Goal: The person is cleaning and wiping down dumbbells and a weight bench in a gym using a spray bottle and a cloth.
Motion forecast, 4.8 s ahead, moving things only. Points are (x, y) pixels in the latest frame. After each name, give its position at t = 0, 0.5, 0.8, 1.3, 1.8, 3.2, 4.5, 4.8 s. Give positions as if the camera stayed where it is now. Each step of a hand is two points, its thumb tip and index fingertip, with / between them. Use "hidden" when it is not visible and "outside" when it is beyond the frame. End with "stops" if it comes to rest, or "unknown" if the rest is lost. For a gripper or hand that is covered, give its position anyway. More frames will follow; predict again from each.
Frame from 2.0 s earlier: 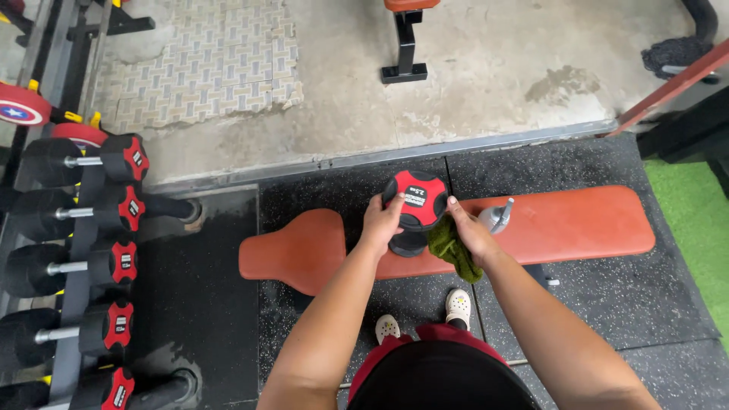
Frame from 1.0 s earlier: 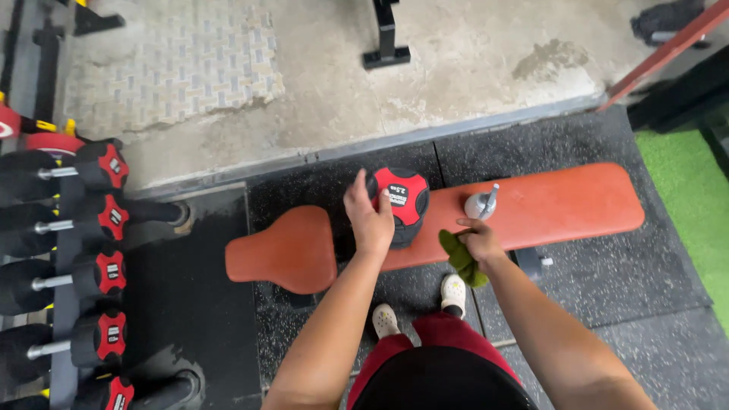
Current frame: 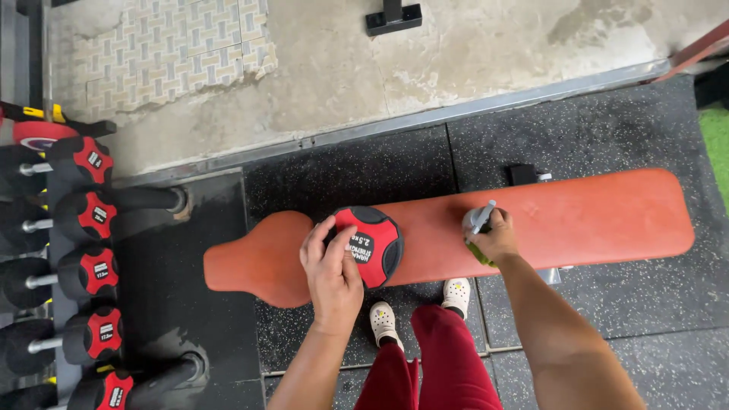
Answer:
red and black 2.5 kg dumbbell: (364, 246) (385, 242) (405, 248) (393, 278) (393, 308) (391, 306) (418, 258) (416, 256)
silver spray bottle: (477, 221) (431, 322) (418, 346) (401, 314) (375, 339) outside outside outside
green cloth: (480, 252) (474, 304) (466, 312) (439, 289) (415, 297) (501, 249) (518, 377) (515, 391)
left hand: (346, 252)/(352, 229) (398, 250)/(371, 217) (433, 296)/(391, 214) (431, 294)/(398, 216) (424, 284)/(389, 224) (429, 303)/(415, 226) (426, 302)/(395, 214) (427, 303)/(389, 213)
right hand: (466, 232)/(488, 207) (500, 258)/(468, 243) (487, 234)/(456, 253) (440, 220)/(454, 211) (402, 281)/(451, 228) (420, 329)/(387, 214) (444, 341)/(442, 309) (443, 341)/(423, 297)

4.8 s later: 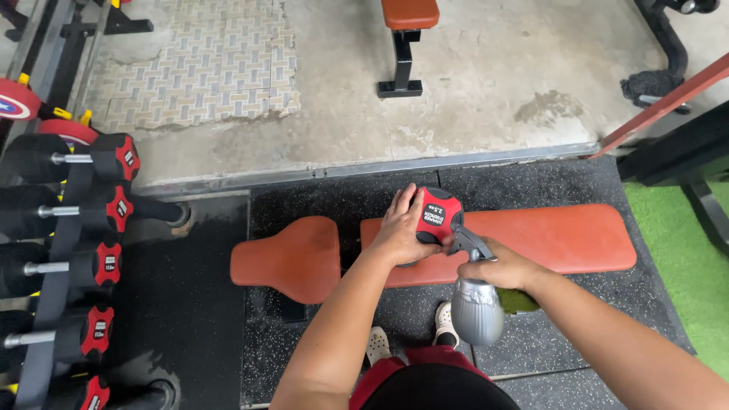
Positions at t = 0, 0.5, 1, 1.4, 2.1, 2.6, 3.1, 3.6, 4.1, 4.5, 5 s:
red and black 2.5 kg dumbbell: (435, 219) (436, 216) (437, 216) (436, 214) (433, 213) (434, 213) (437, 210) (446, 199) (433, 209) (416, 245) (411, 234)
silver spray bottle: (476, 300) (482, 297) (478, 292) (470, 288) (490, 300) (481, 270) (457, 247) (451, 240) (462, 216) hidden hidden
green cloth: (516, 301) (522, 292) (517, 288) (506, 283) (525, 294) (521, 286) (472, 274) (485, 246) (496, 224) (417, 204) (432, 193)
left hand: (443, 255)/(415, 187) (438, 254)/(418, 186) (439, 255)/(416, 187) (440, 254)/(406, 179) (440, 251)/(405, 180) (439, 247)/(409, 178) (440, 249)/(411, 177) (450, 240)/(419, 167) (434, 246)/(408, 180) (422, 241)/(418, 205) (397, 201)/(419, 214)
right hand: (461, 271)/(443, 244) (461, 261)/(454, 254) (455, 256)/(449, 252) (448, 253)/(446, 250) (466, 263)/(465, 261) (473, 250)/(474, 220) (454, 239)/(465, 219) (452, 249)/(462, 212) (506, 180)/(511, 161) (418, 220)/(430, 181) (434, 207)/(455, 190)

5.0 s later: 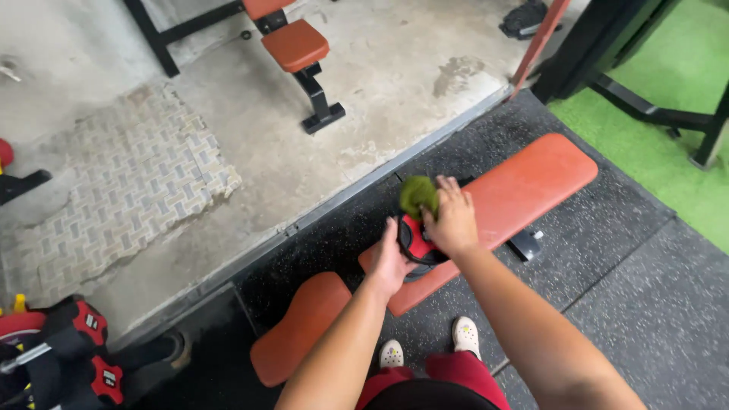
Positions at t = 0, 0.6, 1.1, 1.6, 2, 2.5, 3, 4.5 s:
red and black 2.5 kg dumbbell: (417, 243) (424, 232) (420, 234) (422, 235) (428, 234) (429, 236) (424, 238) (439, 247)
green cloth: (418, 197) (448, 240) (445, 223) (440, 211) (451, 205) (491, 239) (472, 219) (440, 213)
left hand: (390, 219)/(412, 220) (412, 226)/(403, 211) (404, 223)/(394, 210) (407, 222)/(397, 209) (409, 225)/(399, 212) (409, 226)/(401, 213) (423, 239)/(394, 213) (443, 246)/(406, 220)
right hand: (426, 209)/(438, 185) (454, 263)/(459, 230) (454, 243)/(458, 227) (447, 224)/(455, 210) (454, 218)/(461, 207) (488, 228)/(491, 236) (468, 205)/(478, 196) (436, 217)/(420, 201)

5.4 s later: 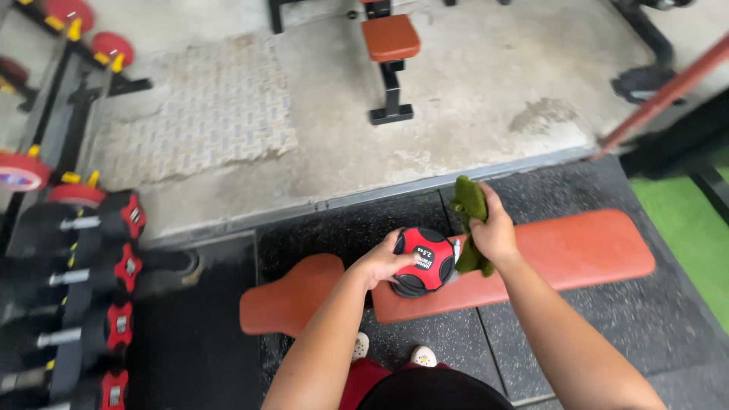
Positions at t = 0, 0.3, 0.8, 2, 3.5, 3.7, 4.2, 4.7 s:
red and black 2.5 kg dumbbell: (421, 262) (405, 268) (406, 257) (433, 244) (435, 243) stops
green cloth: (469, 222) (414, 231) (409, 212) (428, 258) (406, 283) (415, 279) (411, 283) (418, 283)
left hand: (421, 257)/(406, 229) (386, 209)/(415, 233) (380, 204)/(413, 235) (419, 226)/(420, 226) stops
right hand: (472, 218)/(478, 186) (421, 252)/(411, 223) (410, 236)/(410, 204) (408, 285)/(415, 262) (425, 261)/(430, 259) (441, 265)/(439, 262) (430, 262)/(432, 259) (431, 262)/(451, 261)

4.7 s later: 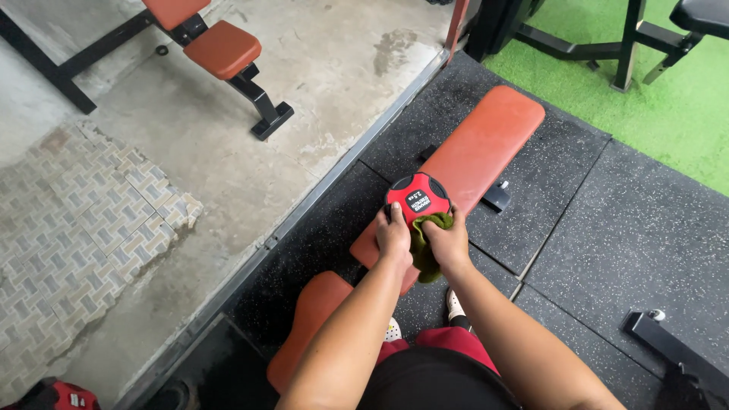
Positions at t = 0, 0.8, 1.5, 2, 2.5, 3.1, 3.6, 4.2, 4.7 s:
red and black 2.5 kg dumbbell: (418, 202) (418, 206) (414, 212) (410, 215) (416, 267) (425, 206) (416, 222) (406, 226) (411, 215)
green cloth: (427, 246) (430, 250) (416, 204) (473, 261) (414, 316) (395, 195) (432, 207) (476, 222) (459, 193)
left hand: (394, 203)/(389, 204) (396, 209)/(393, 206) (357, 214)/(404, 208) (398, 212)/(398, 210) (408, 279)/(407, 268) (377, 220)/(369, 204) (399, 224)/(383, 206) (387, 227)/(375, 207) (391, 220)/(376, 200)
right hand: (427, 220)/(438, 208) (442, 224)/(436, 222) (401, 228)/(401, 201) (477, 242)/(467, 233) (402, 245)/(387, 238) (411, 217)/(410, 209) (404, 241)/(400, 221) (486, 195)/(483, 209) (463, 167)/(458, 174)

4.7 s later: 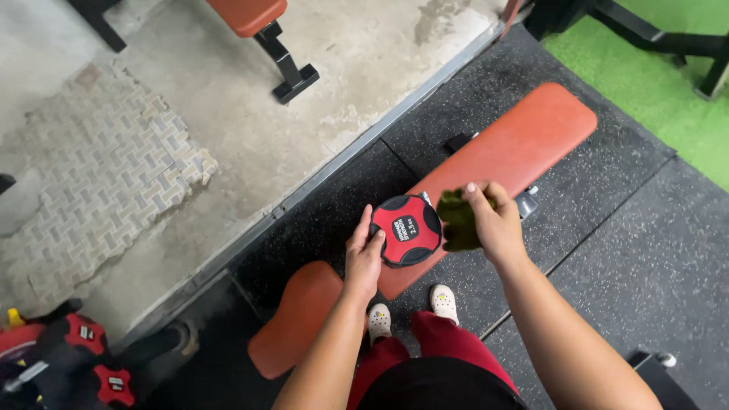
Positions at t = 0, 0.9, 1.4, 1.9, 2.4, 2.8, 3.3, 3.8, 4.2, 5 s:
red and black 2.5 kg dumbbell: (406, 230) (433, 213) (422, 218) (424, 225) (424, 251) (427, 232) (431, 222) (427, 223) stops
silver spray bottle: (428, 202) (428, 202) (434, 215) (467, 188) (450, 202) (471, 209) (512, 275) (502, 274) (494, 266) (499, 290)
green cloth: (459, 219) (397, 209) (387, 217) (393, 211) (396, 219) (399, 217) (392, 210) stops
left hand: (383, 232)/(372, 207) (402, 211)/(384, 201) (389, 218)/(371, 210) (395, 211)/(382, 201) (400, 219)/(386, 209) (399, 216)/(386, 206) (375, 208)/(373, 201) (416, 214)/(383, 199) (386, 214)/(371, 200) (374, 214)/(369, 204)
right hand: (469, 191)/(463, 197) (467, 212)/(459, 186) (439, 211)/(438, 199) (486, 182)/(475, 169) (462, 213)/(465, 155) (477, 208)/(466, 158) (484, 259)/(461, 233) (467, 252)/(454, 236) (457, 239)/(453, 227) (445, 275)/(444, 257)

